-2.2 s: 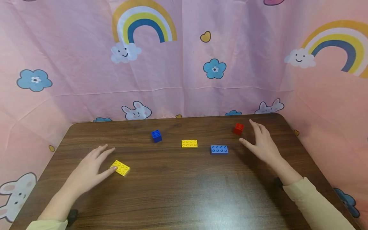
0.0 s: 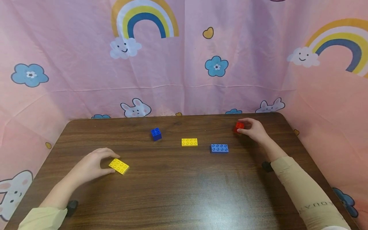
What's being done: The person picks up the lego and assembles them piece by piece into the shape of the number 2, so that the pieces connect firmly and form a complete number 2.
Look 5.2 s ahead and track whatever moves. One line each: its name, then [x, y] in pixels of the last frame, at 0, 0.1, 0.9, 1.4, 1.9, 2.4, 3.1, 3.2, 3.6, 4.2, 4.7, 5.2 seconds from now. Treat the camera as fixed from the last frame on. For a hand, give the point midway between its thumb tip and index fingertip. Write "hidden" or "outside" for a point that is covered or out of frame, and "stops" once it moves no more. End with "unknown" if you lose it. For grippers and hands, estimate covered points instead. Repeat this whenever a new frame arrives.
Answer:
yellow flat lego plate: [119, 166] [119, 166] [124, 166] [132, 165] [143, 165] [153, 164] [166, 163] [168, 162] [175, 163] [184, 164] [187, 165] [188, 166]
red square lego brick: [240, 127] [240, 127] [239, 127] [236, 126] [232, 125] [226, 127] [219, 131] [218, 132] [214, 134] [207, 139] [202, 144] [198, 151]
left hand: [112, 164] [112, 165] [114, 164] [121, 165] [132, 166] [143, 165] [156, 164] [158, 164] [165, 164] [174, 165] [177, 166] [177, 169]
right hand: [232, 125] [232, 126] [231, 124] [229, 123] [224, 123] [218, 125] [211, 129] [210, 130] [206, 132] [200, 138] [195, 143] [190, 150]

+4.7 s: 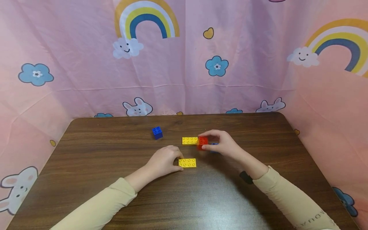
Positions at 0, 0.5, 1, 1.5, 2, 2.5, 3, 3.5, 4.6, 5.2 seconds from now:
red square lego brick: [202, 142] [198, 149] [191, 155] [189, 158] [187, 160] stops
right hand: [195, 141] [190, 148] [184, 155] [182, 158] [179, 161] stops

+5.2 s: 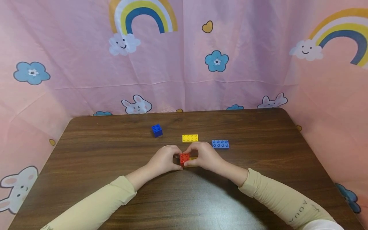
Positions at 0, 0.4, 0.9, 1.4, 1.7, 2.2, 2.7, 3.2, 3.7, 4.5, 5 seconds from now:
right hand: [178, 160] [178, 159] [178, 159] [178, 159] [178, 159] [178, 159] [178, 159] [180, 157] [192, 145] [209, 137] [213, 141]

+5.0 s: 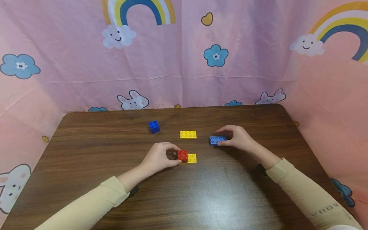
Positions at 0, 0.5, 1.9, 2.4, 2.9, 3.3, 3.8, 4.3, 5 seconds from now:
light blue long lego brick: [218, 141] [218, 141] [218, 140] [215, 140] [212, 139] [206, 140] [201, 142] [197, 142] [191, 145]
right hand: [211, 138] [211, 140] [211, 140] [208, 140] [204, 140] [199, 142] [194, 143] [189, 144] [184, 146]

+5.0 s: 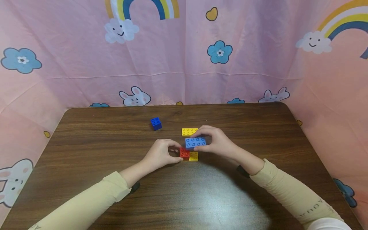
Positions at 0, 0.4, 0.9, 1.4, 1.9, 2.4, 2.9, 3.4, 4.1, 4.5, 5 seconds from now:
light blue long lego brick: [195, 142] [193, 145] [191, 147] [190, 149] stops
right hand: [186, 144] [184, 146] [182, 148] [181, 150] [180, 151] [180, 151] [180, 151] [181, 151] [180, 151] [176, 151] [176, 151]

